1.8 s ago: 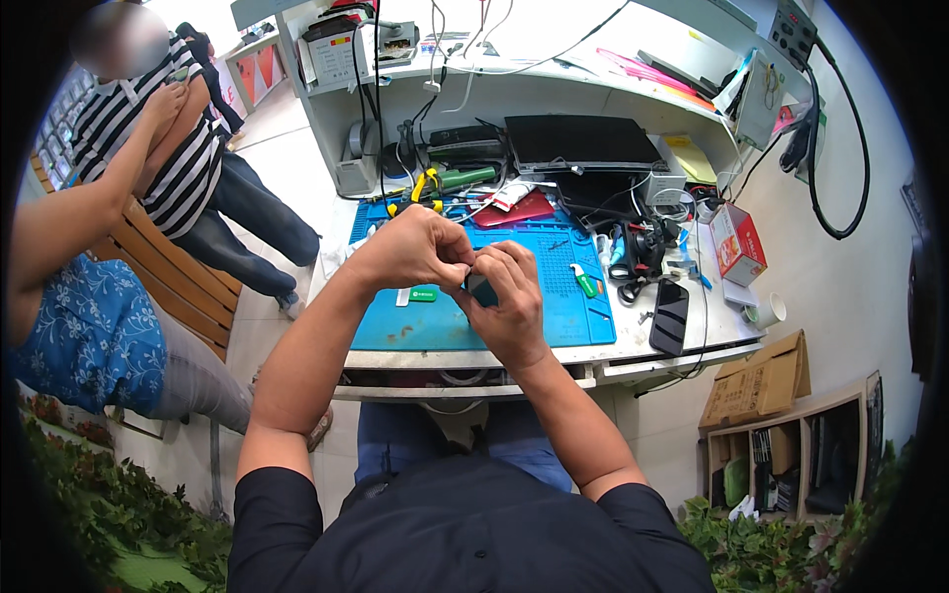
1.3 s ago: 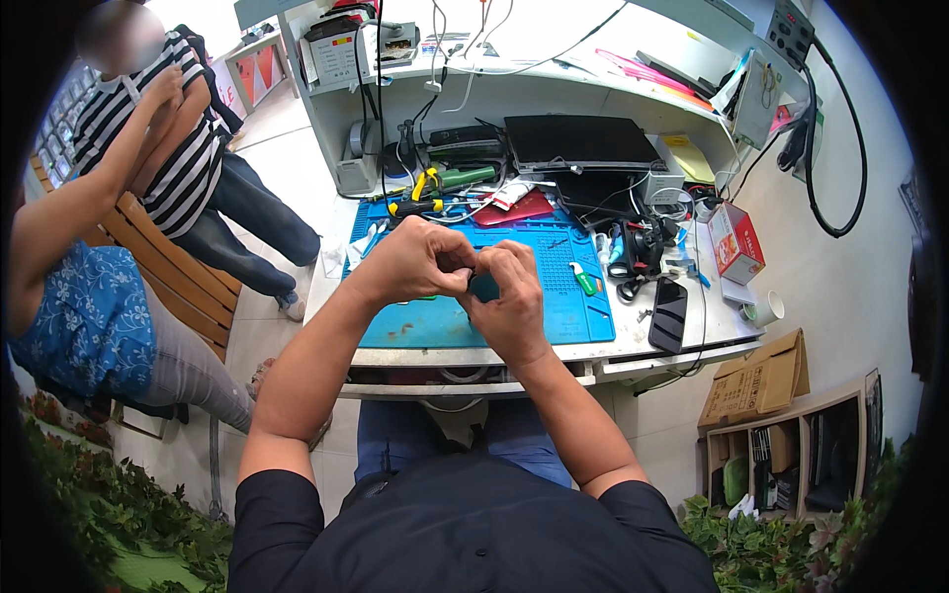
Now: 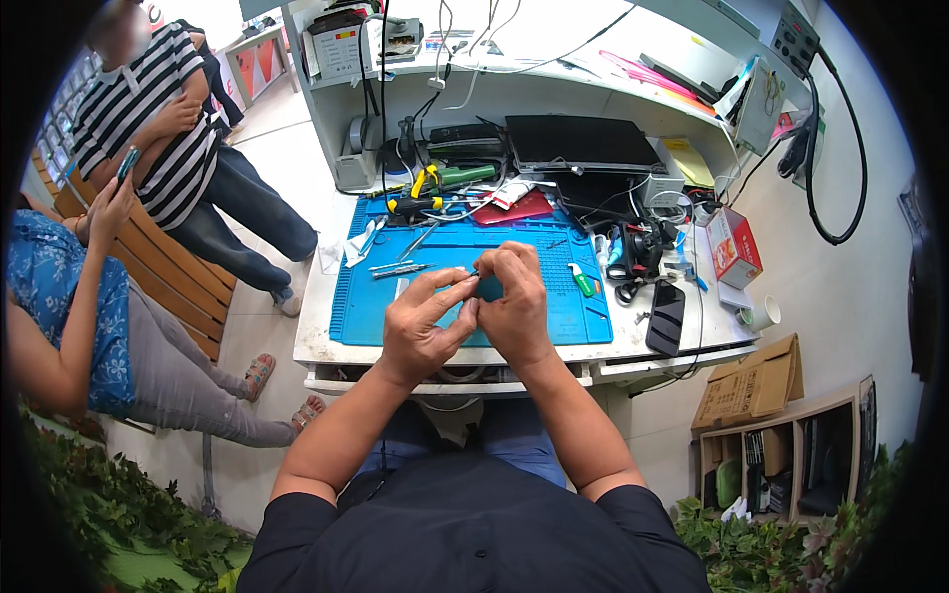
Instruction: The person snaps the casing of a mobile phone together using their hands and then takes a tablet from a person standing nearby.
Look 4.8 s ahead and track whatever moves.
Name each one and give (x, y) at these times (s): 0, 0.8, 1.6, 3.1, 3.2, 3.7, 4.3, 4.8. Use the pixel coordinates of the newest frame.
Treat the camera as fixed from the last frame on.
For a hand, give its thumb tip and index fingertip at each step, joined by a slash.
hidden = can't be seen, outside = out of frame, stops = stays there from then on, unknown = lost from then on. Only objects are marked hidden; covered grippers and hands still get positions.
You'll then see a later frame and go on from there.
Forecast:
left hand: (470, 303)/(474, 282) (462, 295)/(465, 275) (458, 305)/(465, 280) (461, 328)/(467, 296) (461, 328)/(467, 297) (462, 327)/(469, 298) (462, 331)/(471, 305) (463, 333)/(470, 308)
right hand: (476, 290)/(482, 272) (469, 286)/(479, 269) (476, 288)/(482, 266) (463, 264)/(477, 262) stops

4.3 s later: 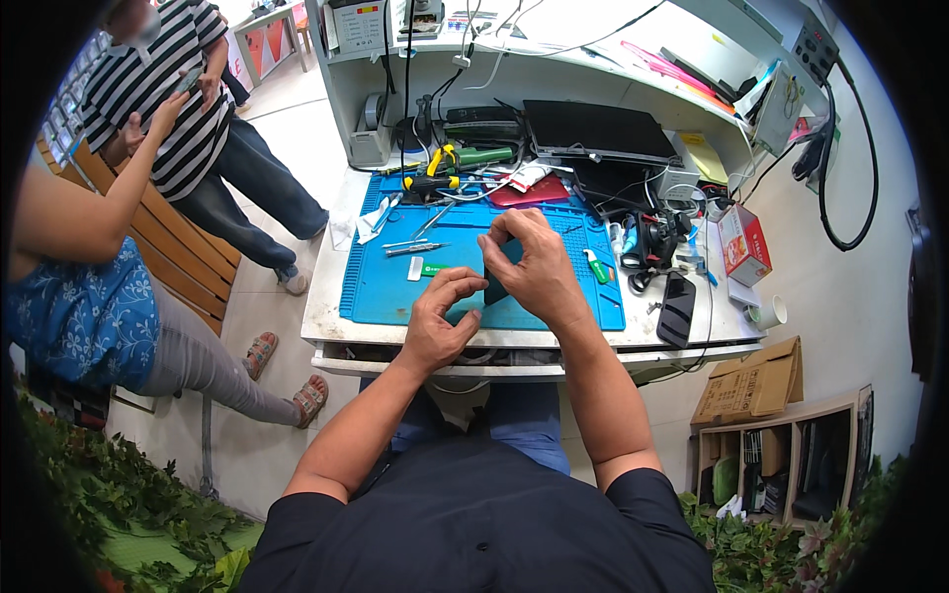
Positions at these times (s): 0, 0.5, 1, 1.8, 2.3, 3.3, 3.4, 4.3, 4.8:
black mobile phone with loose casing: (500, 273) (500, 273) (501, 272) (489, 280) (501, 283) (499, 268) (501, 267) (495, 262) (475, 266)
left hand: (476, 313)/(486, 286) (476, 315)/(485, 290) (477, 284)/(479, 263) (477, 307)/(492, 235) (485, 297)/(491, 272) (470, 291)/(488, 258) (472, 291)/(491, 260) (457, 301)/(471, 276) (461, 285)/(488, 206)
right hand: (484, 243)/(498, 242) (485, 242)/(497, 242) (496, 240)/(501, 240) (491, 315)/(478, 248) (524, 270)/(485, 271) (512, 235)/(499, 244) (510, 237)/(499, 246) (480, 261)/(518, 231) (464, 288)/(500, 215)

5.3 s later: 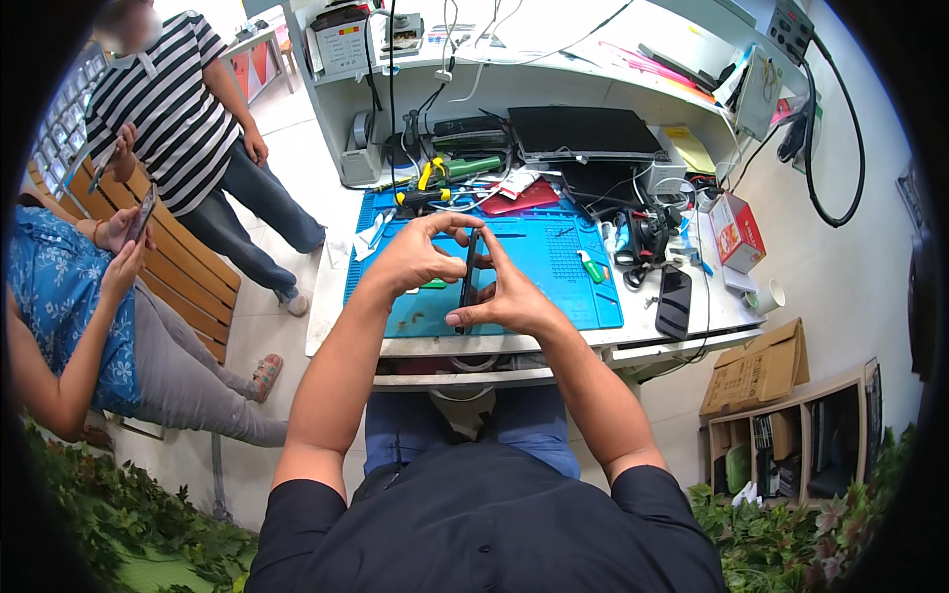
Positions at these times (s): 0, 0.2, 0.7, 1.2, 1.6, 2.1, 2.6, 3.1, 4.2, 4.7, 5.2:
black mobile phone with loose casing: (469, 279) (467, 278) (466, 279) (464, 279) (463, 278) (459, 275) (455, 272) (472, 264) (471, 259) (479, 267) (486, 269)
left hand: (461, 272)/(479, 227) (462, 263)/(477, 226) (462, 250)/(472, 224) (457, 238)/(468, 225) (456, 240)/(468, 224) (443, 283)/(456, 228) (442, 296)/(455, 229) (447, 322)/(459, 260) (451, 319)/(468, 261) (459, 306)/(469, 247) (467, 309)/(480, 247)
right hand: (450, 325)/(483, 226) (447, 325)/(481, 226) (446, 325)/(479, 227) (444, 324)/(474, 226) (442, 322)/(474, 226) (433, 322)/(478, 226) (433, 323)/(477, 229) (451, 308)/(496, 215) (449, 305)/(501, 224) (470, 269)/(496, 238) (484, 262)/(498, 235)

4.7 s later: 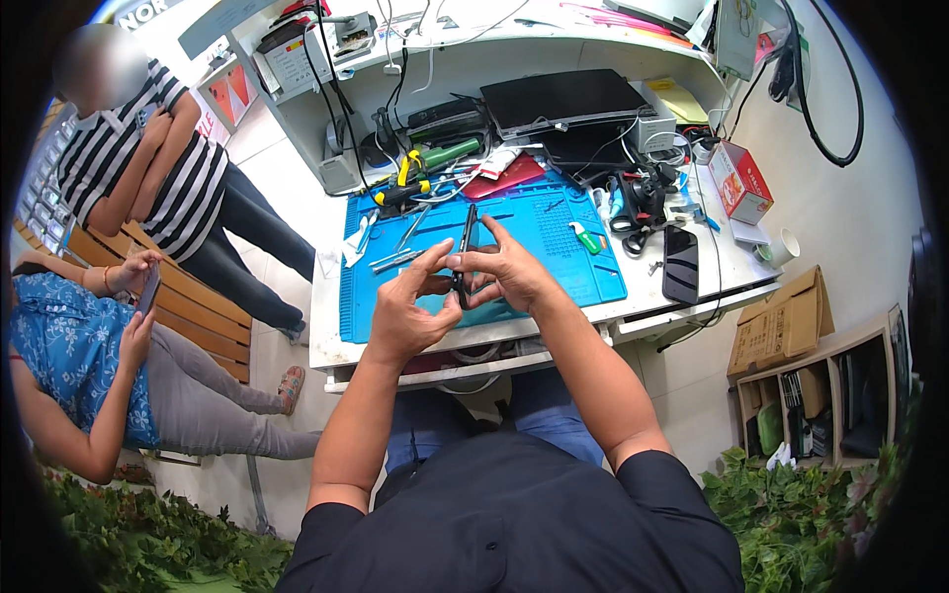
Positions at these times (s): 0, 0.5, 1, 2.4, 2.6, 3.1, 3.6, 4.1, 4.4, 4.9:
black mobile phone with loose casing: (466, 256) (472, 257) (475, 265) (476, 218) (469, 219) (469, 223) (470, 219) (476, 220) (480, 221) (484, 221)
left hand: (449, 299)/(448, 239) (458, 301)/(459, 237) (452, 306)/(482, 254) (472, 217)/(483, 158) (467, 217)/(479, 162) (464, 230)/(456, 163) (465, 244)/(461, 180) (466, 257)/(467, 195) (466, 261)/(470, 205) (466, 262)/(472, 212)
right hand: (454, 261)/(484, 222) (467, 251)/(485, 219) (484, 243)/(472, 229) (474, 222)/(474, 192) (465, 214)/(468, 191) (463, 216)/(465, 191) (466, 219)/(469, 195) (469, 220)/(476, 195) (475, 223)/(472, 187) (479, 224)/(475, 187)

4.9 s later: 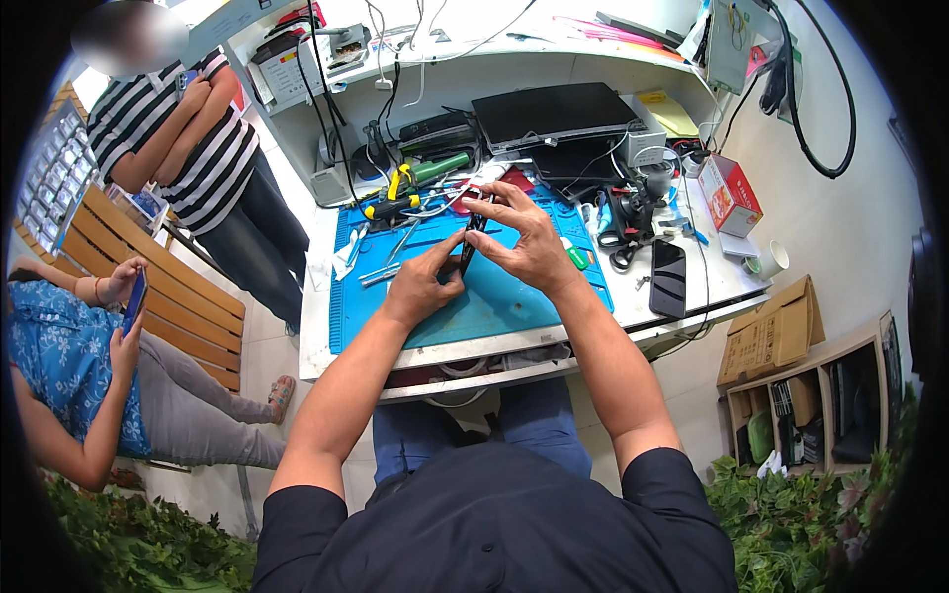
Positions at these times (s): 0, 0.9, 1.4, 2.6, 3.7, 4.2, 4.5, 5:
black mobile phone with loose casing: (473, 237) (487, 242) (491, 246) (485, 279) (482, 307) (489, 304) (489, 301) (478, 293)
left hand: (456, 277)/(461, 227) (472, 276)/(477, 219) (477, 279)/(479, 223) (467, 302)/(480, 250) (468, 322)/(482, 290) (473, 320)/(493, 286) (473, 317)/(493, 278) (464, 314)/(477, 268)
right hand: (468, 241)/(464, 204) (487, 276)/(498, 192) (499, 267)/(501, 203) (523, 271)/(526, 255) (497, 343)/(493, 289) (509, 334)/(512, 297) (508, 323)/(508, 296) (497, 307)/(496, 290)

